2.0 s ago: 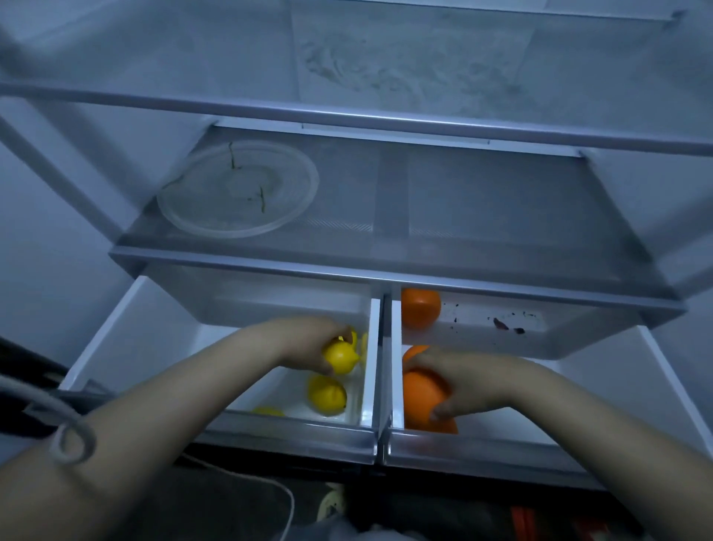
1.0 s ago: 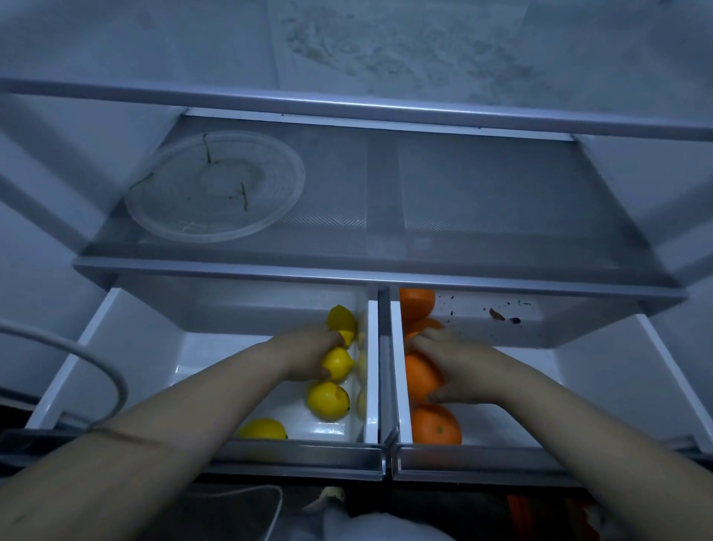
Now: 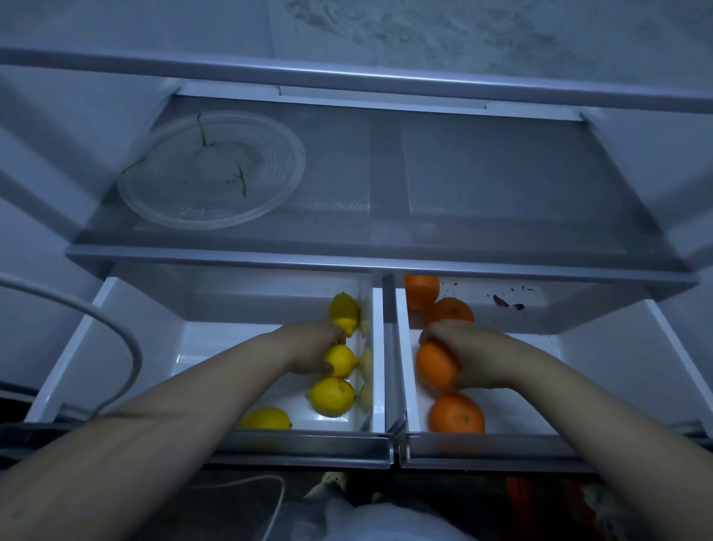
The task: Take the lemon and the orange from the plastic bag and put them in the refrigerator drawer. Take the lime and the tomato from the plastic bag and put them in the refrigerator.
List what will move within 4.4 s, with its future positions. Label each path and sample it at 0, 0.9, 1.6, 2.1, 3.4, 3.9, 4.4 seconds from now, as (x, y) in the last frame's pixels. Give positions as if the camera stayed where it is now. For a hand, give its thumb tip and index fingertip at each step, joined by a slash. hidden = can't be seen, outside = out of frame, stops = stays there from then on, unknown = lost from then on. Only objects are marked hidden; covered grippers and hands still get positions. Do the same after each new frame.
left hand: (337, 367)/(347, 337) (336, 334)/(333, 301) outside unknown
right hand: (441, 365)/(434, 351) (417, 347)/(408, 310) outside unknown

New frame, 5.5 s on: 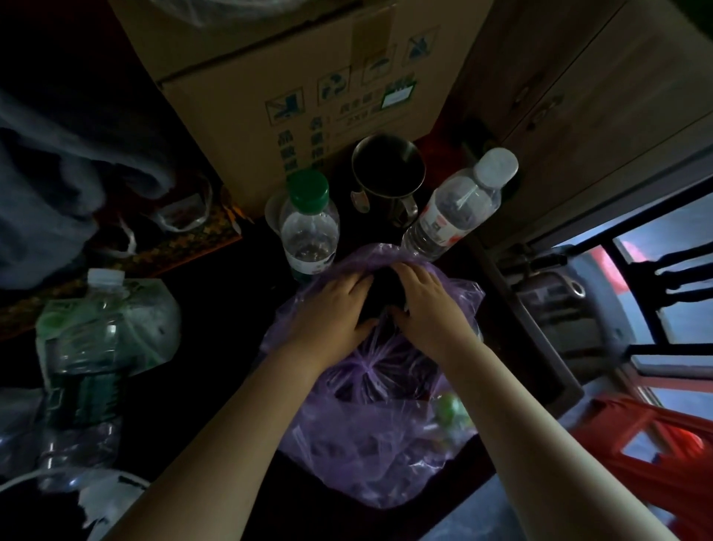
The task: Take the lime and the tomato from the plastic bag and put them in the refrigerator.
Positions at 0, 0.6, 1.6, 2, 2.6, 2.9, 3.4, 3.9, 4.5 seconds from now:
left hand: (376, 316)/(371, 271) (388, 353)/(382, 302) unknown
right hand: (392, 307)/(394, 259) (419, 326)/(425, 275) unknown

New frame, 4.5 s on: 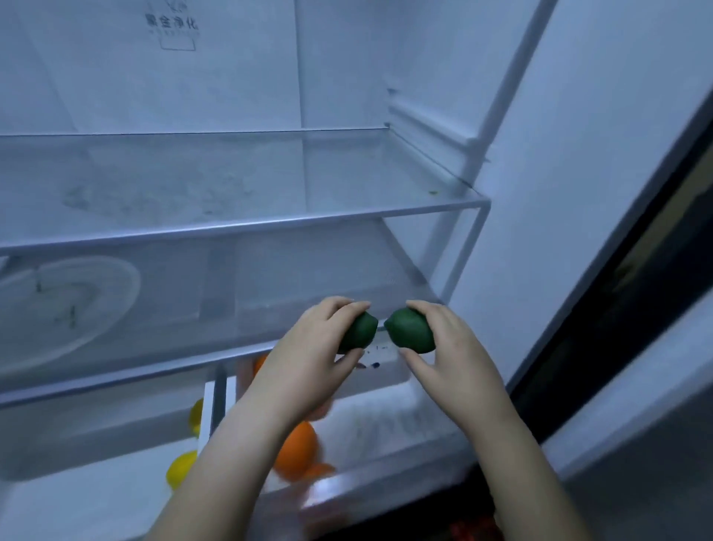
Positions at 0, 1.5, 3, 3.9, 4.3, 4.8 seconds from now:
green lime: (358, 331) (354, 286) hidden hidden hidden hidden
green lime: (410, 330) (389, 287) hidden hidden hidden hidden
left hand: (361, 346)/(370, 298) (369, 327)/(345, 283) unknown
right hand: (401, 347)/(404, 302) (385, 312)/(404, 270) unknown

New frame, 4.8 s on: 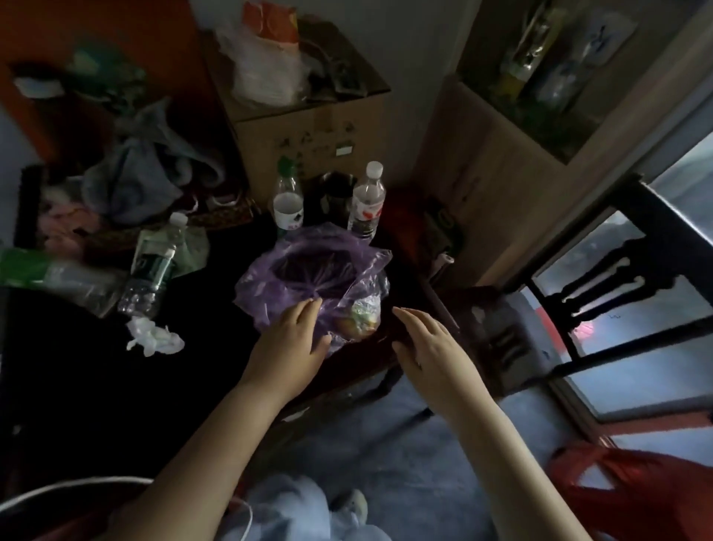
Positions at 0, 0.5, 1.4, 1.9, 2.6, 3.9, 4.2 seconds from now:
green lime: hidden hidden (373, 285) (373, 285) (374, 287) (516, 306) (601, 475)
red-green tomato: (356, 322) (356, 322) (356, 322) (356, 322) (370, 331) (449, 281) (514, 397)
purple plastic bag: (315, 284) (315, 284) (335, 280) (338, 283) (327, 284) stops
left hand: (329, 333)/(318, 295) (327, 284)/(325, 268) (364, 306)/(361, 313) (359, 325)/(363, 322) (363, 340)/(364, 306) (451, 305)/(466, 242) (509, 429)/(550, 361)
right hand: (393, 339)/(395, 303) (357, 276)/(348, 258) (389, 299)/(388, 271) (392, 306)/(395, 287) (375, 297)/(375, 271) (494, 328)/(533, 273) (554, 474)/(646, 452)

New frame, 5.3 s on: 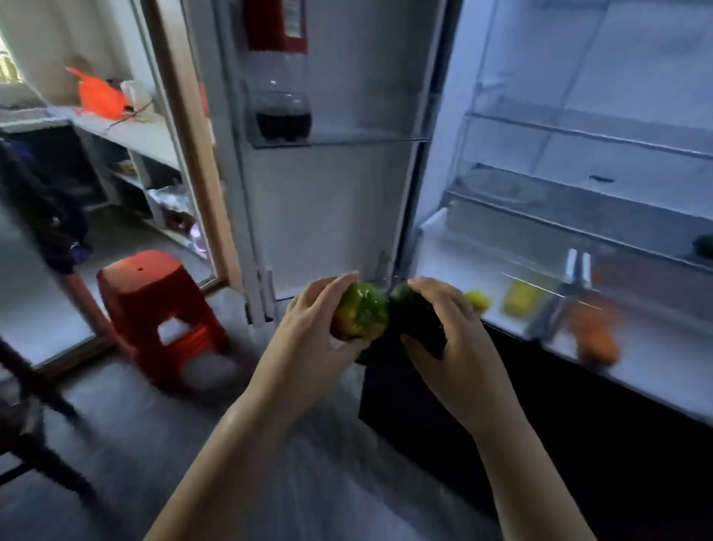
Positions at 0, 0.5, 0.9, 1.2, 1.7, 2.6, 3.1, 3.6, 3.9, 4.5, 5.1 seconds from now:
green lime: (413, 311) outside outside (703, 205) outside (686, 236) (668, 241) (666, 239) (678, 235) stops
red-green tomato: (360, 312) outside outside (657, 177) (675, 171) outside stops
left hand: (370, 340)/(359, 274) outside outside (655, 198)/(678, 151) (676, 186)/(694, 143) outside outside outside outside/(712, 110) (672, 189)/(661, 156) (577, 263)/(560, 245)
right hand: (403, 337)/(409, 284) outside outside (685, 215)/outside (699, 206)/outside (684, 234)/(700, 214) (671, 238)/(686, 216) (668, 238)/(687, 214) (678, 230)/(699, 211) (667, 240)/(692, 217) (591, 289)/(609, 277)

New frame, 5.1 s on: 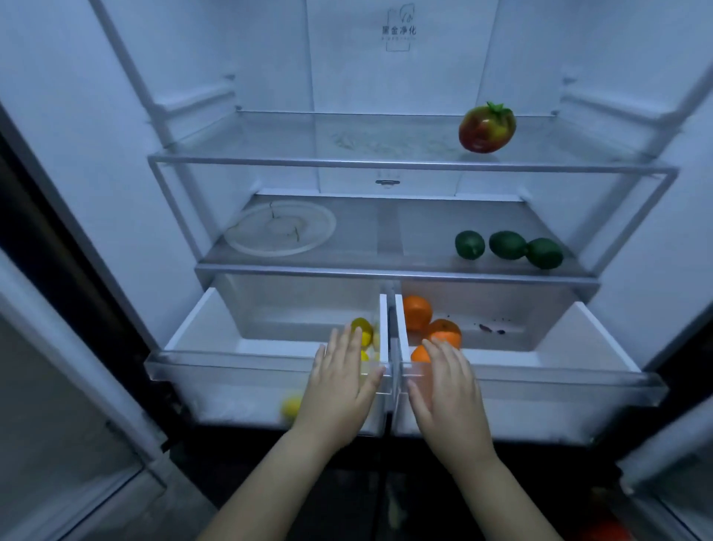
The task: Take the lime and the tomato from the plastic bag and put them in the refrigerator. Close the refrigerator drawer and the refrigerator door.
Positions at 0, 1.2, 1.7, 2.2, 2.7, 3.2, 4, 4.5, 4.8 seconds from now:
clear refrigerator drawer: (273, 363) (273, 363) (273, 363) (288, 324) (294, 308) (308, 314) stops
clear refrigerator drawer: (518, 374) (518, 374) (518, 374) (495, 329) (482, 307) (467, 336) (467, 336) (467, 336) hidden
left hand: (381, 360)/(358, 321) (376, 362)/(371, 332) (375, 345)/(371, 314) (373, 322)/(371, 286) (373, 311)/(367, 279) (367, 313)/(360, 278) (202, 426)/(173, 376) outside outside
right hand: (411, 380)/(426, 344) (413, 370)/(417, 350) (412, 340)/(415, 320) (411, 319)/(414, 292) (402, 321)/(413, 286) (399, 327)/(409, 287) (295, 389)/(302, 342) outside/(115, 508) outside

